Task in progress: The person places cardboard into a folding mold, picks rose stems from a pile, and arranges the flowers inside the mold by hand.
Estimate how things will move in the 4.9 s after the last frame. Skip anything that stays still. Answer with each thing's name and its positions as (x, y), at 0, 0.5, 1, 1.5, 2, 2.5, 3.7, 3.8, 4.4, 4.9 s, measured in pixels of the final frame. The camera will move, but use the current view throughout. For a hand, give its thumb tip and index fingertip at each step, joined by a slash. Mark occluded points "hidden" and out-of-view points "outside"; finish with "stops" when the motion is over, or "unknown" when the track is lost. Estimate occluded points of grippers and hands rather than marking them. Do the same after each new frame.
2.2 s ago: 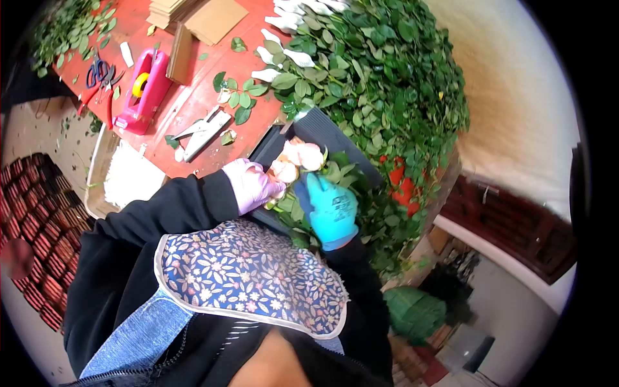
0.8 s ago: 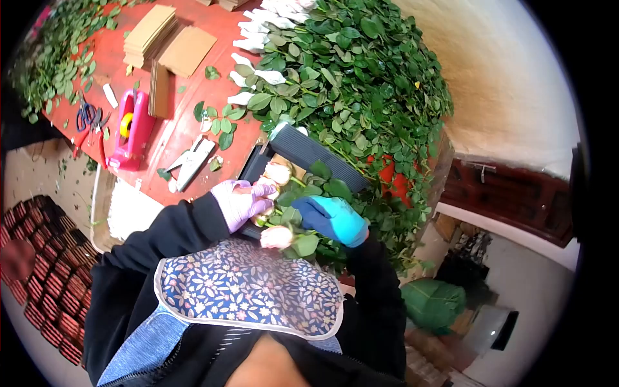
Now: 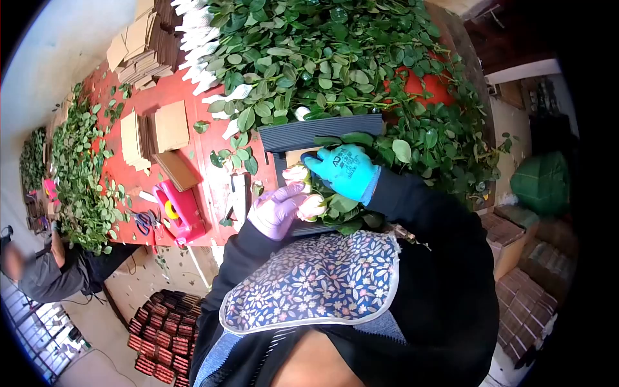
pale pink rose: (311, 207) (312, 207) (310, 207) (293, 159) (293, 156) hidden (294, 151) stops
left hand: (293, 207)/(305, 197) (312, 207)/(310, 179) (308, 205)/(310, 183) (305, 210)/(309, 182) (305, 209)/(310, 182) (305, 202)/(303, 160) (284, 202)/(282, 168) (256, 204)/(260, 187) (307, 205)/(307, 192) (294, 216)/(293, 209)
right hand: (326, 173)/(313, 158) (325, 173)/(317, 162) (339, 202)/(329, 190) (323, 157)/(315, 145) (319, 157)/(317, 152) (316, 152)/(314, 146) (314, 163)/(308, 144) (311, 164)/(307, 146) (316, 181)/(306, 158) (319, 187)/(318, 181)

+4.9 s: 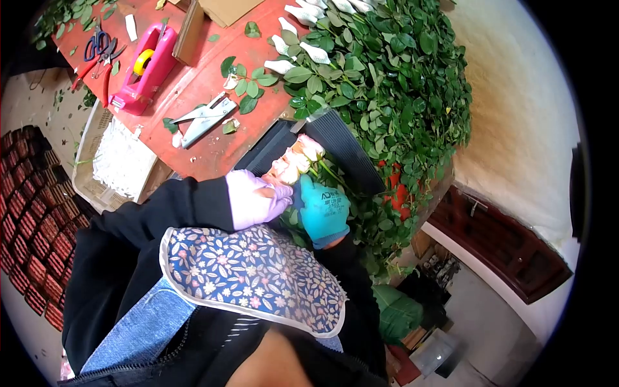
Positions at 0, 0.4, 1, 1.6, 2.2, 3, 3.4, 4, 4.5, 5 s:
brown cardboard sheet: (190, 32) (190, 32) (190, 32) (190, 32) (190, 32) (190, 32) (191, 28) (194, 22) (311, 176) (306, 172)
left hand: (278, 204)/(281, 197) (274, 202)/(277, 197) (292, 196)/(294, 184) (296, 192)/(295, 188) (281, 186)/(300, 176) (288, 195)/(319, 164) (228, 34)/(216, 2) (188, 4)/outside (306, 174)/(308, 165) (289, 160)/(292, 151)
right hand: (300, 191)/(303, 187) (301, 194)/(305, 193) (309, 177)/(322, 178) (307, 175)/(316, 176) (324, 177)/(330, 173) (345, 195)/(351, 186) (351, 210)/(361, 198) (340, 209)/(350, 198) (320, 201)/(311, 195) (320, 182)/(309, 191)

